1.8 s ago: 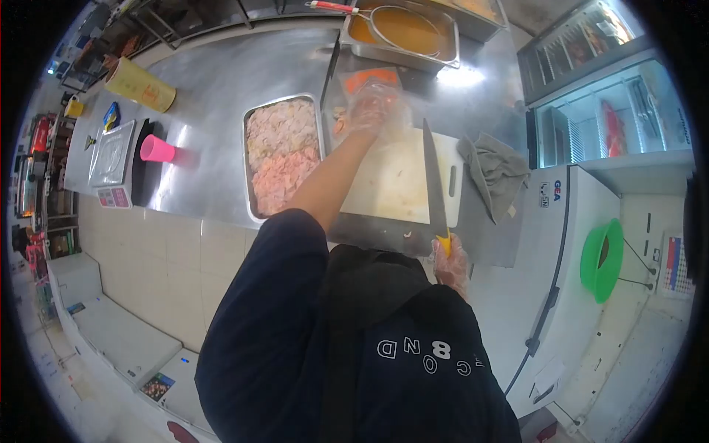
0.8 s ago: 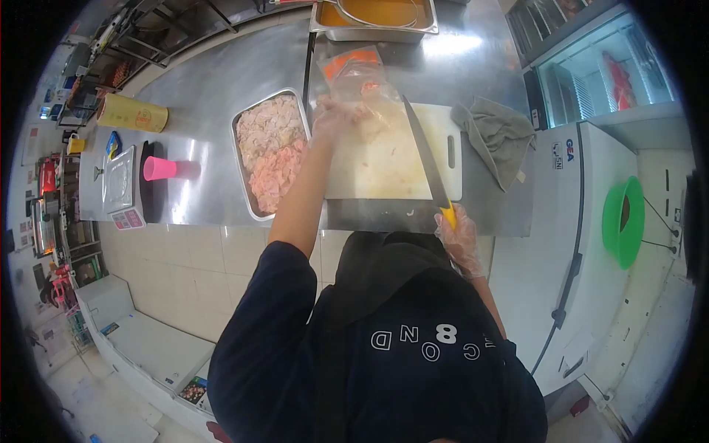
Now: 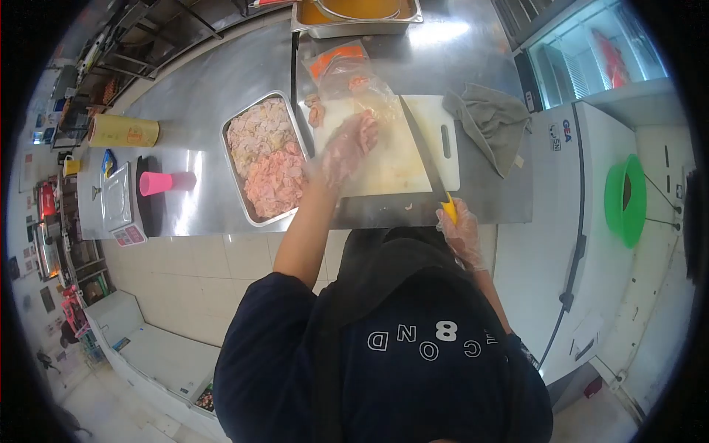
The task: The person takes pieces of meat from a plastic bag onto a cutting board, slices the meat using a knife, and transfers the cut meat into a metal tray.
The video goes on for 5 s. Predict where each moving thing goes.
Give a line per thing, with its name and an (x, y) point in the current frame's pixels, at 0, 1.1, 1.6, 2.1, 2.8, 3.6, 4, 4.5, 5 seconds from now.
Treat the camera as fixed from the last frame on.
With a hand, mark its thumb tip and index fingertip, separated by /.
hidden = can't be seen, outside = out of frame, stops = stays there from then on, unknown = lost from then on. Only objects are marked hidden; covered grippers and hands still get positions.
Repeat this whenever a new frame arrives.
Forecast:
yellow-handled knife: (428, 163) (405, 177) (371, 134) (397, 180) (360, 139) (421, 176) (390, 187) (312, 183) (381, 156)
piece of pink meat: (367, 132) (385, 164) (385, 169) (372, 171) (374, 170) (366, 172) (369, 171) (260, 191) hidden
left hand: (360, 112)/(368, 116) (390, 164)/(384, 160) (395, 173)/(390, 164) (370, 175)/(365, 168) (381, 175)/(377, 169) (365, 179)/(358, 176) (373, 165)/(368, 168) (263, 192)/(261, 194) (308, 149)/(294, 140)
right hand: (440, 210)/(444, 203) (428, 215)/(439, 215) (396, 169)/(403, 168) (423, 218)/(434, 218) (384, 175)/(392, 165) (439, 213)/(444, 218) (417, 222)/(422, 228) (359, 211)/(370, 206) (410, 199)/(416, 201)

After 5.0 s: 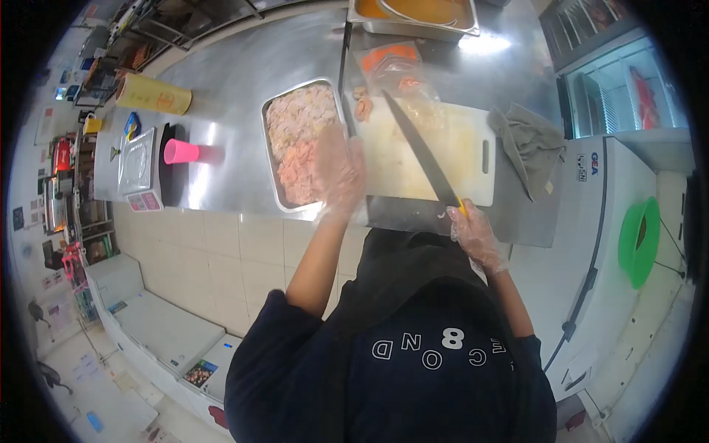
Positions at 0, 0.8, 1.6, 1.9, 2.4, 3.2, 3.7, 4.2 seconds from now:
yellow-handled knife: (428, 162) (470, 163) (475, 166) (471, 168) (481, 170) (483, 187) (449, 166) (481, 181)
clear plastic bag with orange label: (401, 80) (398, 79) (403, 94) stops
piece of pink meat: hidden hidden (394, 92) (395, 119) (423, 153) (453, 176) (448, 176) (446, 186)
left hand: (356, 143)/(342, 130) (412, 94)/(412, 84) (403, 90)/(398, 96) (397, 110)/(401, 114) (421, 147)/(426, 148) (451, 173)/(436, 173) (454, 172)/(446, 172) (438, 187)/(431, 184)
right hand: (451, 209)/(454, 211) (477, 213)/(478, 216) (475, 218)/(476, 219) (475, 219)/(476, 220) (497, 216)/(498, 217) (519, 212)/(521, 203) (486, 194)/(490, 186) (513, 209)/(518, 202)

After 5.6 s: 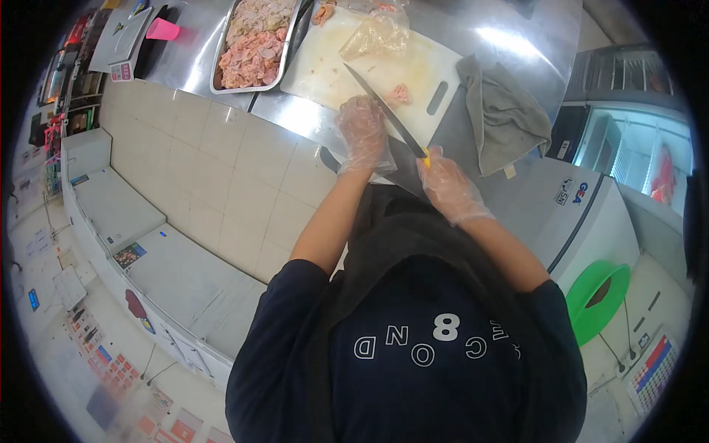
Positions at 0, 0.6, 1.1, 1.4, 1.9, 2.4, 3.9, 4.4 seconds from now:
yellow-handled knife: (391, 117) (394, 121) (383, 106) (430, 116) (399, 131) (289, 77) (422, 114) (420, 86)
clear plastic bag with orange label: (377, 28) (377, 28) (377, 28) (377, 28) (377, 28) (377, 28) outside outside
piece of pink meat: (379, 102) (379, 102) (379, 105) (384, 100) (379, 100) (228, 53) hidden hidden
left hand: (375, 106)/(370, 104) (377, 105)/(371, 105) (380, 114)/(377, 110) (366, 98)/(368, 103) (387, 100)/(380, 100) (232, 55)/(232, 52) (381, 3)/(385, 9) outside
right hand: (423, 163)/(435, 164) (427, 167)/(435, 166) (419, 154)/(424, 145) (455, 167)/(456, 170) (420, 179)/(424, 173) (293, 111)/(307, 103) (389, 152)/(405, 153) (393, 136)/(421, 123)

